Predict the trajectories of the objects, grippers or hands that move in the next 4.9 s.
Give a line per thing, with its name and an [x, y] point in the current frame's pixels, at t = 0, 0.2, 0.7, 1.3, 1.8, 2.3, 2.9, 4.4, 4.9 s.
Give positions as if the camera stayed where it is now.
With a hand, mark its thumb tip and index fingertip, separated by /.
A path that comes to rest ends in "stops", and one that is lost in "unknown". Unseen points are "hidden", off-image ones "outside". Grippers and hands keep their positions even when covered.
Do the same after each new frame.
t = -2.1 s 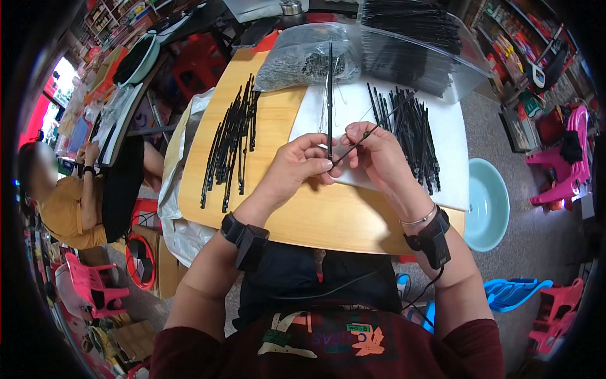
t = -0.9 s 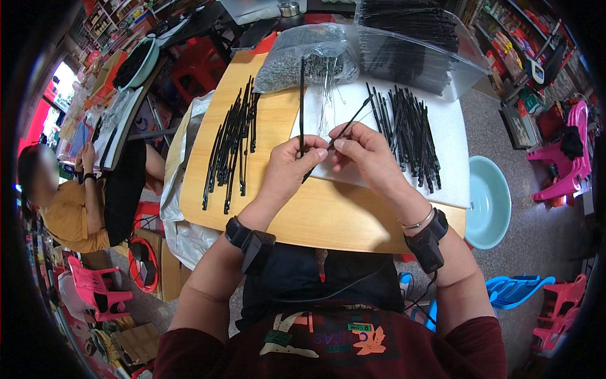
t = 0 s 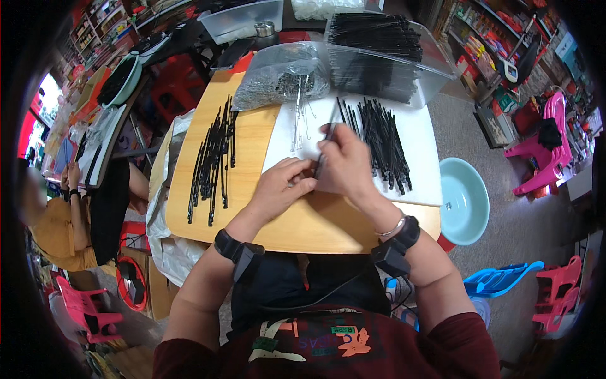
black hinged umbrella rib: [324, 152] [373, 118] hidden hidden hidden hidden hidden hidden hidden
black hinged umbrella rib: hidden hidden hidden [219, 178] [222, 219] [268, 141] [261, 138] [313, 157] [316, 159]
thin metal wire: hidden hidden hidden [294, 137] [294, 135] [312, 115] [304, 191] [320, 148] hidden
left hand: [315, 184]/[313, 168] [308, 179]/[308, 167] [236, 202]/[225, 193] [227, 208]/[220, 197] [229, 251]/[226, 237] [274, 184]/[273, 179] [270, 174]/[269, 171] [312, 164]/[313, 146] [313, 164]/[314, 146]
right hand: [325, 142]/[325, 134] [367, 131]/[375, 124] [298, 175]/[299, 169] [293, 174]/[295, 170] [293, 170]/[294, 167] [312, 126]/[318, 133] [333, 203]/[335, 208] [333, 139]/[332, 142] [331, 139]/[329, 139]

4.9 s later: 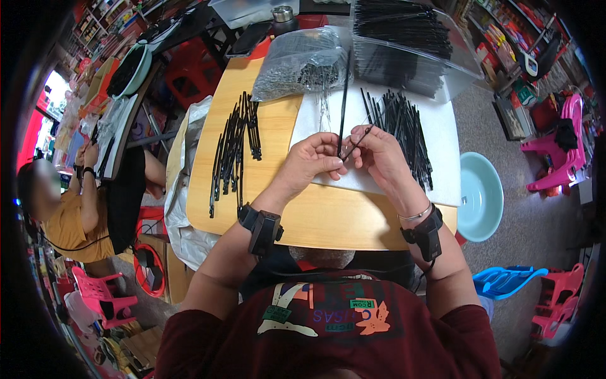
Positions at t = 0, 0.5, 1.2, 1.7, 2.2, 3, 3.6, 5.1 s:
black hinged umbrella rib: [341, 154] [325, 154] [317, 160] [319, 158] [410, 120] hidden hidden hidden
black hinged umbrella rib: hidden hidden hidden hidden hidden [267, 151] [344, 137] [344, 153]
thin metal wire: hidden hidden hidden hidden hidden [340, 140] [351, 126] hidden
left hand: [338, 160]/[340, 140] [333, 155]/[329, 149] [331, 150]/[332, 144] [333, 153]/[335, 149] [278, 145]/[266, 141] [262, 177]/[264, 179] [341, 147]/[344, 141] [342, 158]/[347, 142]
right hand: [357, 134]/[355, 134] [349, 142]/[342, 134] [348, 140]/[341, 137] [344, 141]/[343, 141] [405, 134]/[413, 131] [350, 168]/[354, 173] [364, 122]/[365, 120] [359, 131]/[357, 134]

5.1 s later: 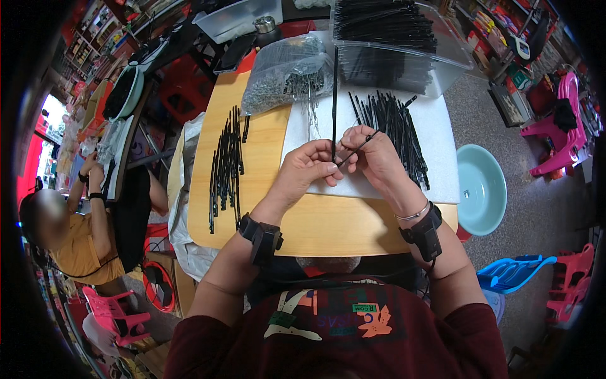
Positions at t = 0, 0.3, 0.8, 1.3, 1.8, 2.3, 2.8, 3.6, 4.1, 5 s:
black hinged umbrella rib: [335, 160] [334, 160] [333, 161] [333, 163] [317, 168] [316, 171] [318, 173] [309, 170] [316, 173] [376, 127]
left hand: [334, 166]/[338, 149] [333, 166]/[335, 149] [333, 166]/[335, 150] [333, 169]/[335, 152] [325, 156]/[322, 152] [322, 153]/[320, 150] [328, 157]/[327, 150] [327, 153]/[330, 147] [330, 157]/[333, 152] [251, 128]/[244, 127]
right hand: [349, 137]/[347, 140] [348, 138]/[344, 142] [347, 139]/[344, 142] [347, 139]/[346, 142] [337, 148]/[332, 140] [337, 143]/[339, 148] [340, 142]/[338, 140] [335, 145]/[333, 144] [339, 144]/[342, 145] [370, 125]/[376, 111]

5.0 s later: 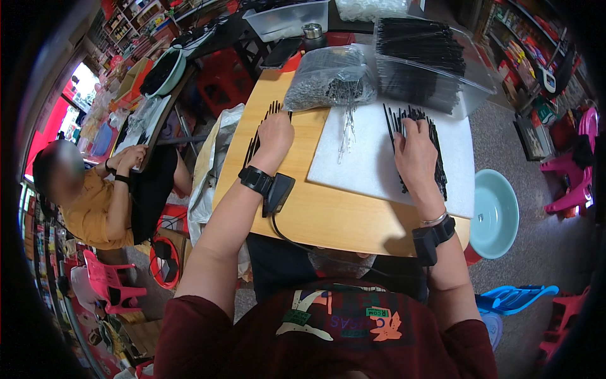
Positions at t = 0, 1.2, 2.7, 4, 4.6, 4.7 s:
black hinged umbrella rib: [289, 117] [320, 133] [327, 105] [341, 101] stops
thin metal wire: hidden hidden [369, 155] [369, 125] [367, 140] [370, 136]
left hand: [289, 124]/[283, 122] [321, 163]/[324, 148] [329, 131]/[330, 119] [338, 142]/[341, 125] stops
right hand: [401, 135]/[407, 123] [364, 134]/[364, 138] [372, 151]/[372, 160] [368, 144]/[369, 149] [373, 135]/[372, 136] [379, 131]/[377, 132]

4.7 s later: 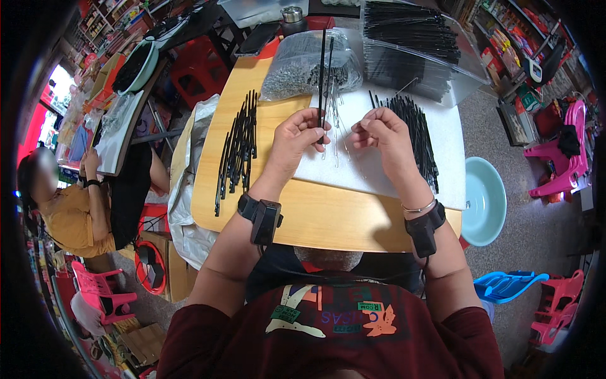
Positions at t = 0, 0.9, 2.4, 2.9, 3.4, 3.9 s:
black hinged umbrella rib: [324, 90] [339, 140] [316, 149] [317, 154] [317, 153] [338, 152]
left hand: [321, 130]/[322, 114] [336, 148]/[339, 125] [333, 137]/[331, 135] [333, 141]/[335, 135] [336, 141]/[338, 136] [345, 149]/[348, 139]
right hand: [367, 121]/[365, 122] [361, 124]/[359, 127] [346, 134]/[344, 132] [351, 130]/[344, 129] [347, 134]/[347, 137] [361, 124]/[361, 125]

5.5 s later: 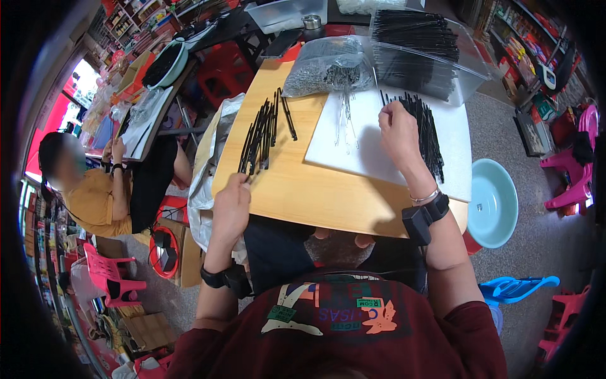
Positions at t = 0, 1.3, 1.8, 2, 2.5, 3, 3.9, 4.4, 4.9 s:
black hinged umbrella rib: [254, 167] [351, 132] [353, 136] [353, 135] [354, 137] [354, 138] [336, 133] [332, 140] [330, 145]
thin metal wire: [378, 87] [362, 122] hidden hidden hidden hidden hidden hidden hidden
left hand: [246, 188]/[246, 184] [352, 137]/[355, 117] [353, 140]/[359, 121] [353, 139]/[358, 119] [352, 140]/[359, 121] [354, 142]/[360, 121] [343, 127]/[341, 123] [343, 126]/[341, 124] [348, 131]/[349, 124]
right hand: [384, 114]/[385, 113] [374, 111]/[370, 112] [372, 114]/[367, 115] [371, 114]/[367, 115] [371, 112]/[367, 116] [372, 113]/[367, 115] [365, 114]/[361, 110] [357, 120]/[352, 118] [361, 117]/[353, 117]

